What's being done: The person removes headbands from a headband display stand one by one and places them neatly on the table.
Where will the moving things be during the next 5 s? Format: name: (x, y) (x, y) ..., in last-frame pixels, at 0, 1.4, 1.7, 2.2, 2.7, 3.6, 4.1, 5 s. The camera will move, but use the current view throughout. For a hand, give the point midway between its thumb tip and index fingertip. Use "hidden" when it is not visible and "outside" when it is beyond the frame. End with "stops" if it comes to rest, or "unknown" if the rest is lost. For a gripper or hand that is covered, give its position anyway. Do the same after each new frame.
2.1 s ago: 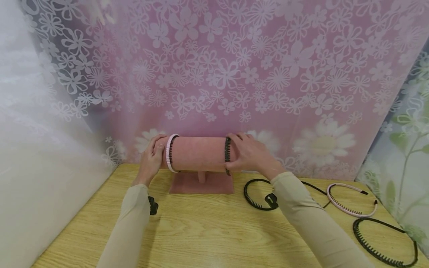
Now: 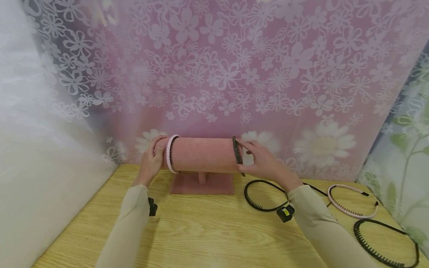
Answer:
black toothed headband: (238, 154) (255, 149) (266, 153) (280, 165) (290, 176) (305, 205) (311, 219) (322, 236)
right hand: (241, 152) (260, 158) (269, 164) (282, 177) (292, 191) (305, 222) (313, 238) (322, 256)

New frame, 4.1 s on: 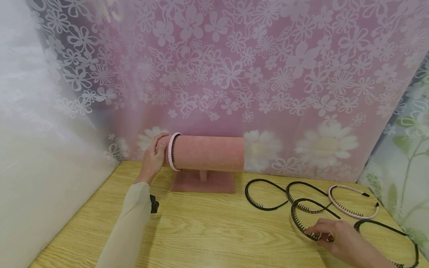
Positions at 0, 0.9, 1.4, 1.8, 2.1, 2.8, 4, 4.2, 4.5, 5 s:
black toothed headband: (313, 219) (325, 236) (323, 234) (323, 235) (322, 233) stops
right hand: (314, 238) (322, 255) (320, 252) (322, 253) (320, 250) (316, 226) (313, 197) (312, 195) (306, 192) (296, 186)

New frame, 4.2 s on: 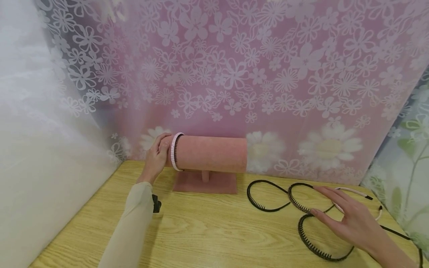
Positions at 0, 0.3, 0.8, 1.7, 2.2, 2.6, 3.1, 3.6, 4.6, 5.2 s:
right hand: (315, 198) (310, 195) (299, 189) (282, 178) (268, 170) (258, 164) (245, 157) (231, 148) (202, 140) (189, 139)

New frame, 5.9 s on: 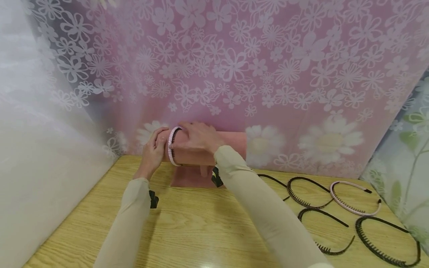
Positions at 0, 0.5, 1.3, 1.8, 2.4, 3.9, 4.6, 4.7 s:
pink toothed headband: (172, 146) (172, 147) (175, 147) (175, 147) (179, 147) (197, 150) (204, 150) (206, 150)
right hand: (181, 134) (178, 137) (181, 139) (180, 140) (183, 141) (201, 143) (208, 142) (210, 143)

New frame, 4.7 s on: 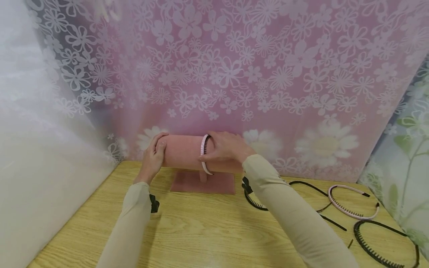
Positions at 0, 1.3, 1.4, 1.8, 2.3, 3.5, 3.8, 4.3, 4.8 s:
pink toothed headband: (204, 154) (216, 154) (218, 154) (221, 154) (222, 155) (234, 155) (237, 155) stops
right hand: (208, 147) (219, 147) (220, 148) (223, 148) (225, 148) (236, 148) (239, 148) (242, 148) (244, 152)

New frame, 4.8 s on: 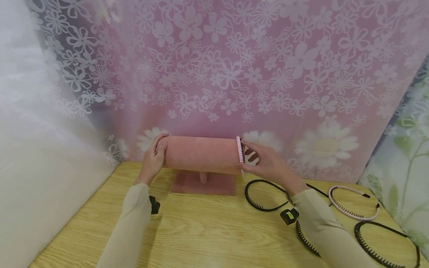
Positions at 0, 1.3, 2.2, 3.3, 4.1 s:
pink toothed headband: (241, 155) (255, 157) (263, 176) (265, 202) (265, 222)
right hand: (244, 153) (262, 167) (268, 190) (259, 221) (255, 241)

